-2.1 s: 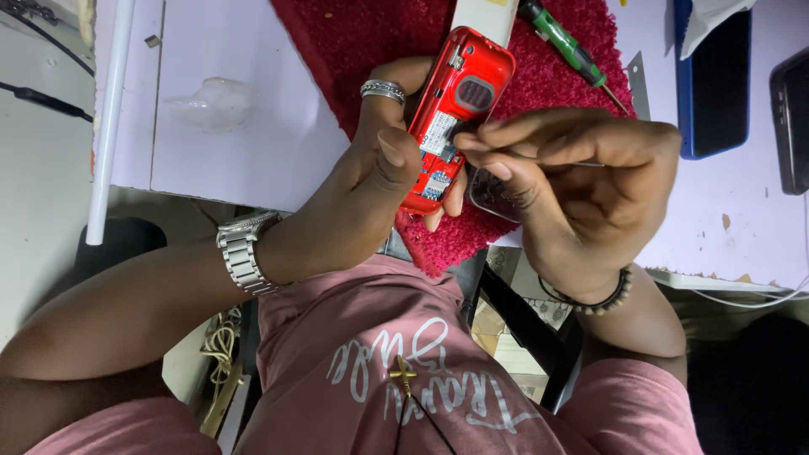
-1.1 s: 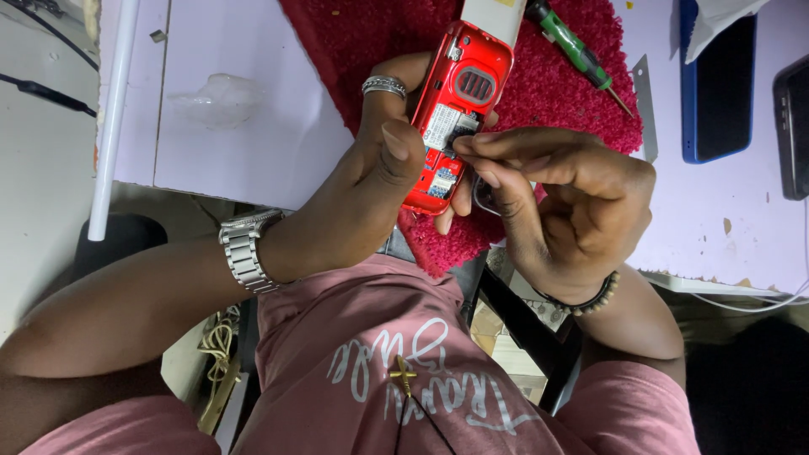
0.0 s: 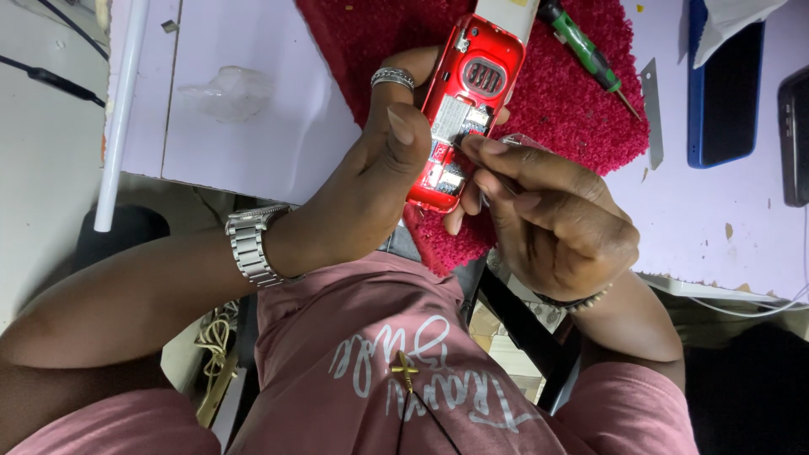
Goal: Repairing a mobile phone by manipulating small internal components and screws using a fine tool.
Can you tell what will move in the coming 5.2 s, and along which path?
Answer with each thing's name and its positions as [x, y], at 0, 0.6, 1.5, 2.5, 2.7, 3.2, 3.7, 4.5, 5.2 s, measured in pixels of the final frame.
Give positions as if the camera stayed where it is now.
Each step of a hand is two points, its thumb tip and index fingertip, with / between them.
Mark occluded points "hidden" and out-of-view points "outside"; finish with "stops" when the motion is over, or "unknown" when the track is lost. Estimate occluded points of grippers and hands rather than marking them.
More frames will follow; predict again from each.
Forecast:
red phone body: [461, 114] [470, 118] [476, 125] [477, 127] [480, 129] [487, 137] [495, 146] [491, 146] [484, 137]
thin metal needle tool: [508, 188] [519, 181] [512, 192] [480, 225] [473, 225] [486, 223] [521, 217] [558, 201] [532, 217]
white printed label sticker: [449, 119] [456, 127] [463, 137] [471, 135] [470, 138] [475, 145] [466, 169] [475, 164] [468, 154]
left hand: [413, 106]/[463, 92] [424, 127]/[479, 97] [450, 167]/[499, 206] [455, 164]/[481, 96] [454, 175]/[491, 94] [456, 179]/[481, 87] [452, 183]/[486, 98] [476, 184]/[494, 121] [466, 171]/[495, 109]
right hand: [487, 184]/[523, 212] [497, 182]/[537, 194] [455, 172]/[489, 135] [466, 178]/[470, 149] [467, 181]/[475, 151] [465, 172]/[486, 161] [481, 171]/[496, 165] [500, 172]/[508, 159] [488, 164]/[505, 139]

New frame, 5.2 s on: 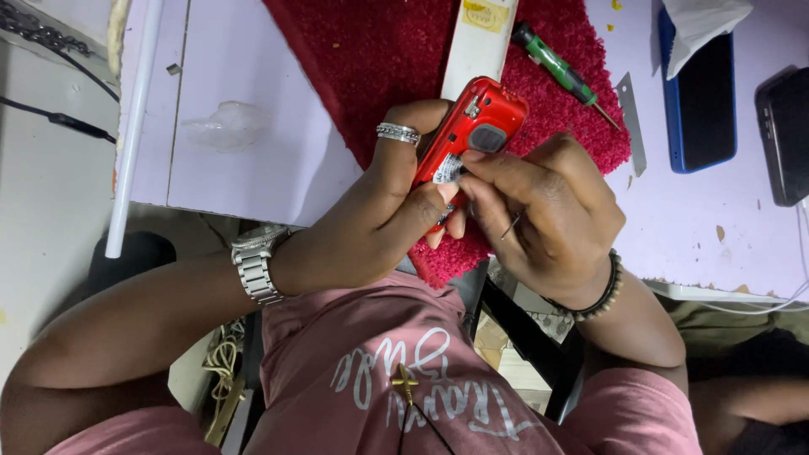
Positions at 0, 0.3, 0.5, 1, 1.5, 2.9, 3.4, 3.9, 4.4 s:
thin metal needle tool: [511, 226] [501, 226] [499, 227] [495, 229] hidden [479, 290] stops
white printed label sticker: [447, 171] [444, 178] [446, 179] [455, 167] [457, 193] [448, 188] [454, 186] stops
left hand: [446, 187]/[470, 129] [436, 217]/[465, 129] [429, 220]/[470, 137] [446, 193]/[461, 132] [452, 180]/[460, 139] [443, 192]/[465, 134] [440, 194]/[465, 139] [435, 201]/[464, 141] [433, 186]/[471, 138]
right hand: [466, 179]/[480, 156] [452, 198]/[465, 167] [462, 193]/[465, 170] [475, 188]/[477, 167] [489, 195]/[484, 188] [458, 215]/[460, 196] [444, 220]/[468, 200] [442, 221]/[464, 196] [443, 219]/[464, 191]

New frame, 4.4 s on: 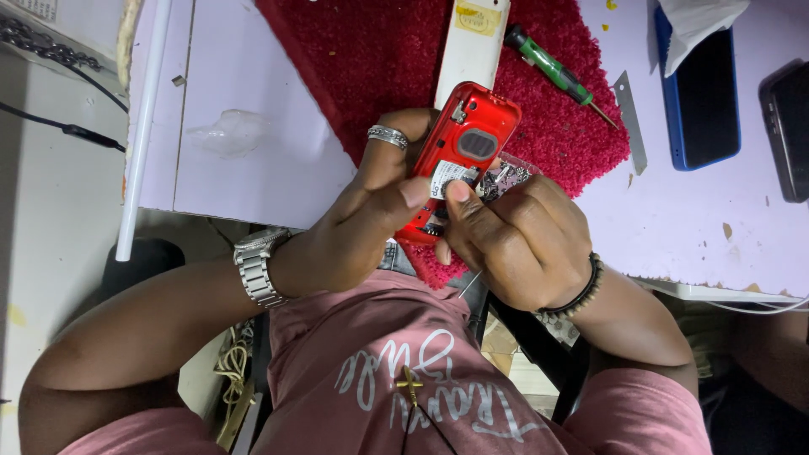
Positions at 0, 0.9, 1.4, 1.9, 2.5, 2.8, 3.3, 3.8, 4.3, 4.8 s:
left hand: [424, 184]/[463, 138] [399, 170]/[467, 140] [375, 198]/[464, 133] [376, 195]/[467, 137] [382, 187]/[459, 133] [379, 185]/[465, 136] [362, 182]/[460, 141] [401, 169]/[452, 133] [382, 184]/[458, 132] [388, 174]/[454, 132]
right hand: [439, 218]/[459, 190] [452, 191]/[460, 185] [449, 200]/[463, 183] [450, 190]/[463, 186] [437, 209]/[457, 180] [450, 198]/[472, 193] [434, 205]/[455, 184] [449, 210]/[458, 186] [446, 201]/[458, 182] [437, 208]/[455, 182]

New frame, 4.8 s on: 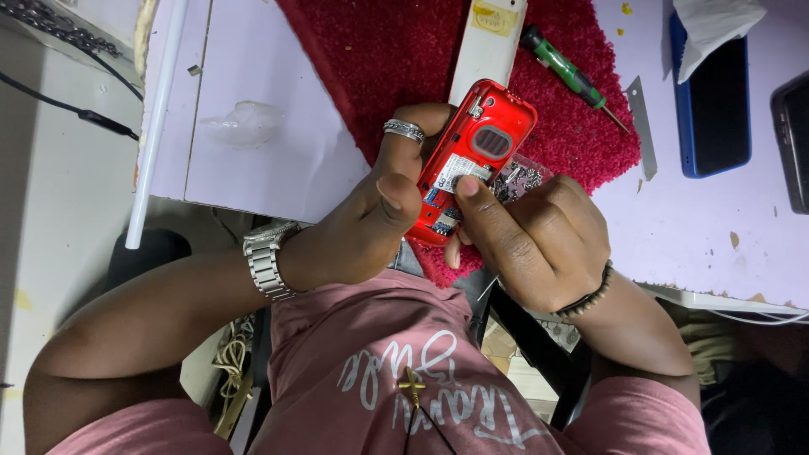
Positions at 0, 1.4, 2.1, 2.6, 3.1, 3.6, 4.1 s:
red phone body: [468, 163] [465, 161] [462, 160] [462, 158] [454, 140] [456, 146] [458, 146]
thin metal needle tool: [488, 287] [486, 282] [482, 271] [473, 268] [473, 280] [473, 292] [474, 291]
white printed label sticker: [460, 174] [460, 171] [456, 170] [448, 171] [440, 154] [441, 161] [441, 161]
left hand: [408, 170]/[470, 131] [410, 175]/[469, 133] [401, 182]/[468, 118] [417, 171]/[474, 133] [394, 141]/[464, 122] [395, 152]/[453, 123] [397, 152]/[454, 124]
right hand: [449, 208]/[469, 181] [452, 199]/[468, 178] [449, 205]/[467, 176] [454, 198]/[462, 167] [428, 197]/[445, 161] [440, 220]/[458, 201] [447, 235]/[458, 188]

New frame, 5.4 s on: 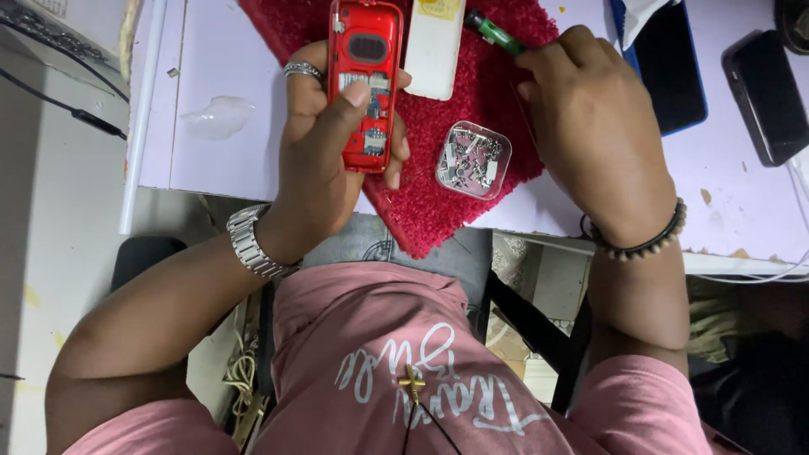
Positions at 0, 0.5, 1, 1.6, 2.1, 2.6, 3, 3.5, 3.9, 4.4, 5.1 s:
red phone body: [364, 85] [328, 75] [330, 108] [337, 134] [325, 133] [321, 135] [357, 105] [377, 103] stops
red and white phone back cover: [432, 42] [430, 75] [428, 127] [423, 143] [407, 169] [400, 175] [436, 153] [434, 153] [407, 146] [412, 146] [416, 148]
thin metal needle tool: hidden hidden hidden hidden [513, 129] [513, 129] [513, 129] [513, 129] hidden hidden [467, 108]
white printed label sticker: [350, 86] [327, 80] [341, 118] [352, 154] hidden hidden hidden hidden hidden hidden hidden
left hand: [359, 89]/[363, 62] [286, 89]/[305, 33] [338, 144]/[323, 77] [370, 184]/[336, 90] [287, 210]/[327, 97] [281, 207]/[326, 99] [342, 97]/[354, 66] [417, 207]/[407, 103] [405, 152]/[400, 80] [403, 152]/[408, 90] [411, 155]/[420, 98]
right hand: [528, 85]/[528, 62] [423, 62]/[442, 22] [444, 183]/[465, 100] [448, 198]/[465, 126] [428, 198]/[421, 216] [420, 198]/[413, 215] [441, 198]/[450, 212] [410, 221]/[421, 219] [539, 85]/[556, 72] [538, 85]/[557, 82] [510, 105]/[542, 101]

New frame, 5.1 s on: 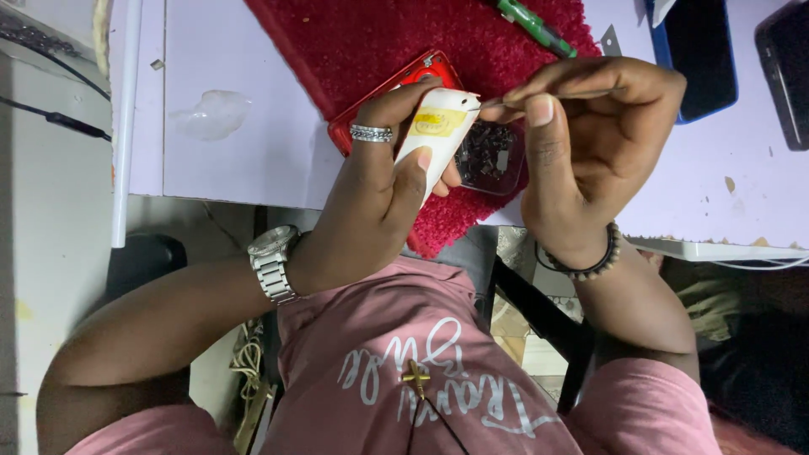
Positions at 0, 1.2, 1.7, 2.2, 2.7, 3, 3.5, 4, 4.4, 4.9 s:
red and white phone back cover: [432, 143] [432, 145] [434, 149] [434, 143] [437, 148] [438, 148] [434, 144] [432, 143] [443, 159] [443, 162]
thin metal needle tool: [499, 105] [493, 110] [494, 108] [496, 103] [491, 107] [491, 104] [499, 103] [485, 118] [470, 117] [468, 114]
left hand: [429, 153]/[438, 88] [429, 152]/[437, 89] [427, 154]/[442, 98] [424, 152]/[434, 87] [426, 158]/[441, 99] [425, 161]/[440, 101] [426, 157]/[434, 93] [427, 155]/[433, 91] [433, 162]/[461, 108] [435, 163]/[457, 110]
right hand: [546, 98]/[583, 94] [533, 104]/[547, 113] [531, 95]/[557, 87] [538, 88]/[570, 85] [525, 98]/[544, 88] [524, 80]/[551, 72] [535, 87]/[569, 79] [515, 118]/[534, 130] [514, 111]/[557, 103] [508, 106]/[542, 109]

